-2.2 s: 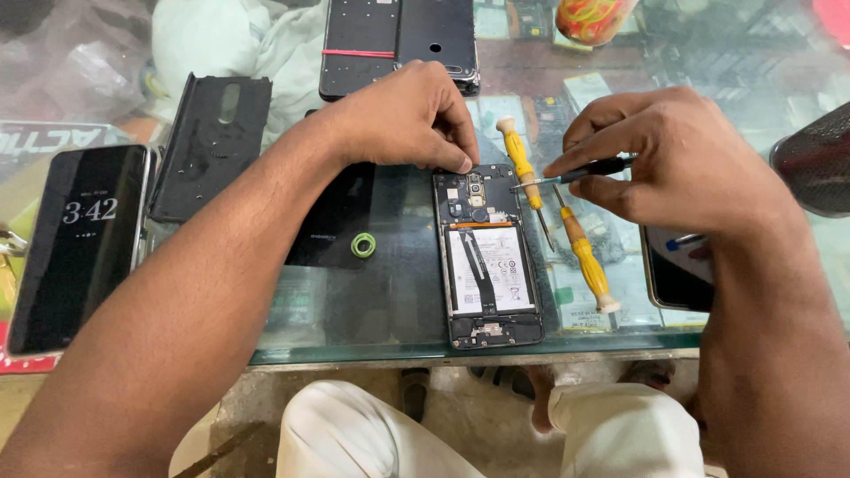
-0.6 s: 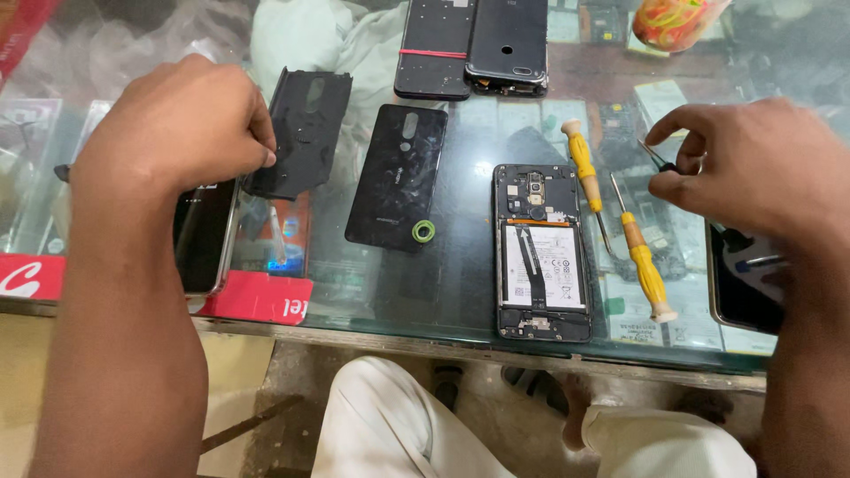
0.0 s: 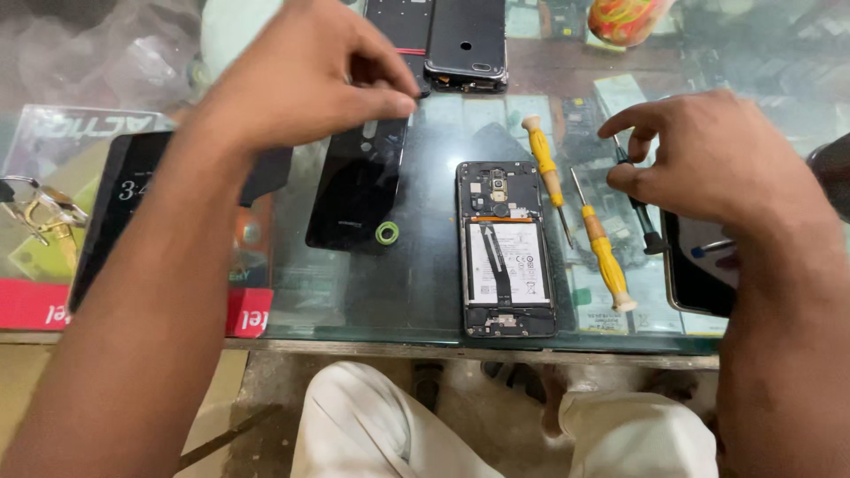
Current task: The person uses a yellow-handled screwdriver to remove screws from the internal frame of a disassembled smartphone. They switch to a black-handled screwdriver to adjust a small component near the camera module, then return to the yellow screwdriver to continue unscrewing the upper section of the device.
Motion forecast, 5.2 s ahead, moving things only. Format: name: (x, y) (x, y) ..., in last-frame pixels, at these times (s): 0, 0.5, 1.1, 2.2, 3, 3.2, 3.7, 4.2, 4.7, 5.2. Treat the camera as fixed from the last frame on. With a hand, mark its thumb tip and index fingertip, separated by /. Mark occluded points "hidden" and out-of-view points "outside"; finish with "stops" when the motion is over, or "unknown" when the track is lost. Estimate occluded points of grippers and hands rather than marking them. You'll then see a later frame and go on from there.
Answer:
yellow screwdriver with white cap: (547, 170) (547, 170) (557, 153) (571, 106) (563, 119) (564, 118) (566, 129) (586, 152) (581, 129) (590, 136)
left hand: (399, 112)/(404, 90) (486, 150)/(484, 135) (488, 179)/(491, 159) stops
right hand: (619, 179)/(614, 132) (604, 129)/(606, 115) (561, 158)/(566, 111) (563, 114)/(583, 36) (550, 136)/(568, 54) (552, 133)/(571, 53) (555, 143)/(573, 71) (561, 177)/(551, 127) (553, 147)/(579, 58) (558, 148)/(597, 65)

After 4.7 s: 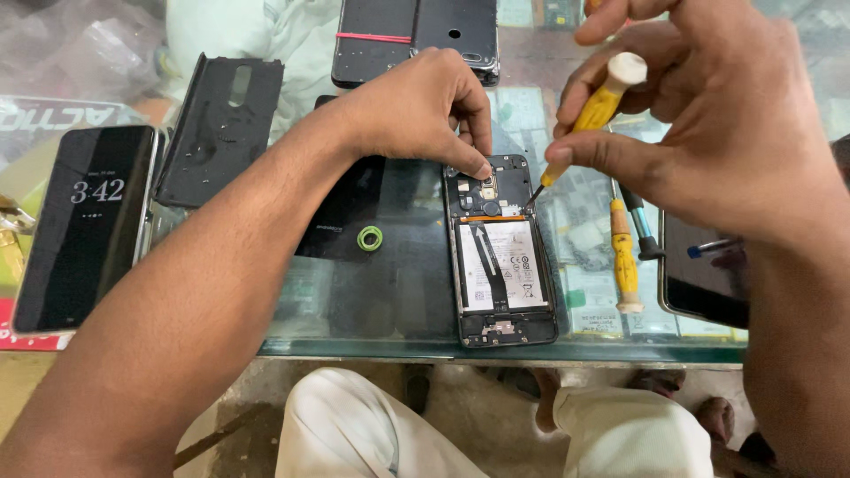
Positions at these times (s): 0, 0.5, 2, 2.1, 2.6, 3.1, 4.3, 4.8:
yellow screwdriver with white cap: (587, 126) (595, 134) (588, 131) (588, 131) (588, 132) (574, 143) (570, 138) (587, 126)
right hand: (553, 147)/(586, 39) (558, 148)/(606, 49) (549, 130)/(596, 101) (548, 132)/(593, 104) (550, 133)/(593, 102) (561, 177)/(551, 105) (537, 185)/(529, 33) (533, 140)/(554, 38)

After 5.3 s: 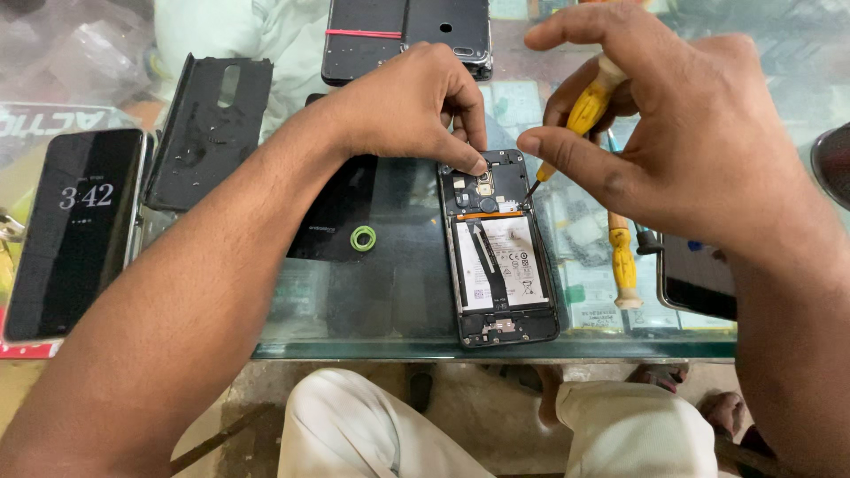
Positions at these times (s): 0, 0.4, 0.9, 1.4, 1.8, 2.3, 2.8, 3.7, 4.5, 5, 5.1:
yellow screwdriver with white cap: (579, 122) (579, 122) (575, 129) (577, 126) (576, 125) (575, 131) (570, 141) (577, 123) stops
right hand: (531, 150)/(545, 38) (530, 150)/(544, 47) (522, 160)/(534, 53) (526, 152)/(536, 49) (528, 153)/(536, 49) (544, 165)/(535, 53) (563, 174)/(530, 67) (534, 143)/(547, 62) stops

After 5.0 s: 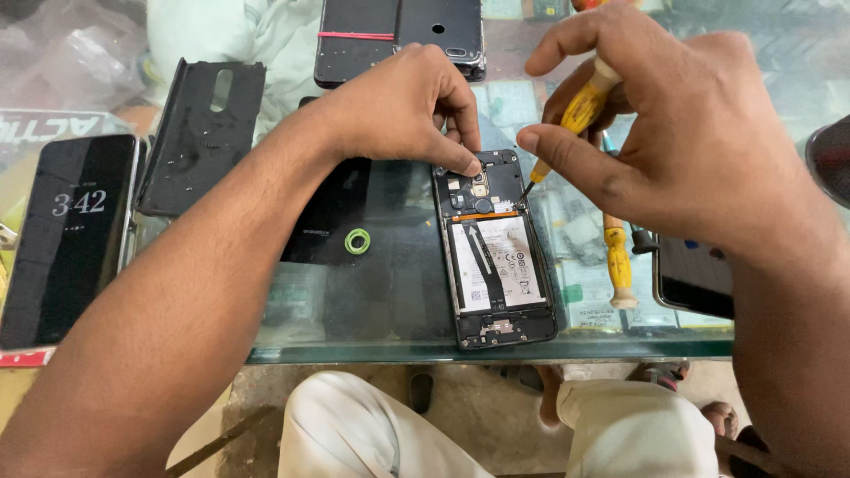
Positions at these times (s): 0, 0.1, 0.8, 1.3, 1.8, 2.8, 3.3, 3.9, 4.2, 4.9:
yellow screwdriver with white cap: (572, 121) (572, 121) (573, 126) (574, 125) (572, 126) (570, 132) (575, 123) (559, 134) (550, 116) (546, 136)
right hand: (527, 140)/(546, 61) (526, 142)/(545, 61) (530, 153)/(536, 55) (538, 146)/(562, 80) (528, 139)/(564, 82) (542, 149)/(560, 81) (533, 156)/(542, 68) (532, 161)/(569, 48) (520, 154)/(600, 32) (519, 181)/(586, 58)

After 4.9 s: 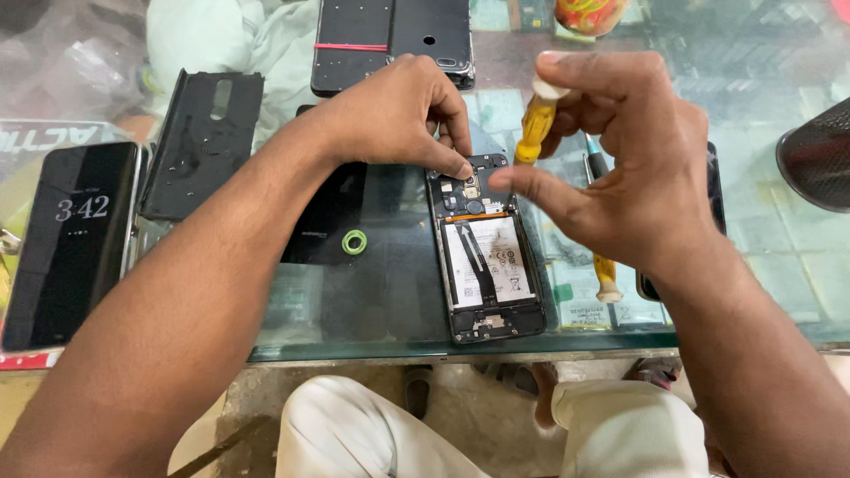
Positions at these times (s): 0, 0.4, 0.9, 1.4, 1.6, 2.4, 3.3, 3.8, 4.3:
yellow screwdriver with white cap: (531, 138) (561, 135) (572, 140) (575, 137) (571, 138) (540, 138) (552, 140) (580, 119) (579, 224)
right hand: (507, 181)/(564, 67) (524, 155)/(593, 60) (527, 160)/(595, 43) (535, 150)/(596, 65) (528, 146)/(591, 73) (523, 155)/(560, 74) (540, 161)/(543, 50) (545, 135)/(608, 76) (570, 228)/(567, 213)

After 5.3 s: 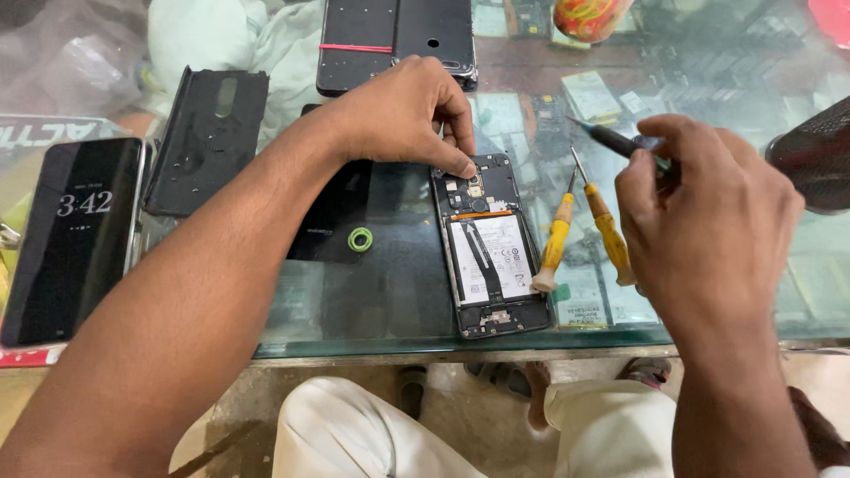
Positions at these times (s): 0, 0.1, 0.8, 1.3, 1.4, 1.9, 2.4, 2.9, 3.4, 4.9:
black-handled screwdriver: (627, 146) (603, 161) (591, 161) (588, 174) stops
right hand: (636, 150)/(639, 127) (623, 174)/(616, 151) (627, 155)/(621, 136) (621, 171)/(611, 156) stops

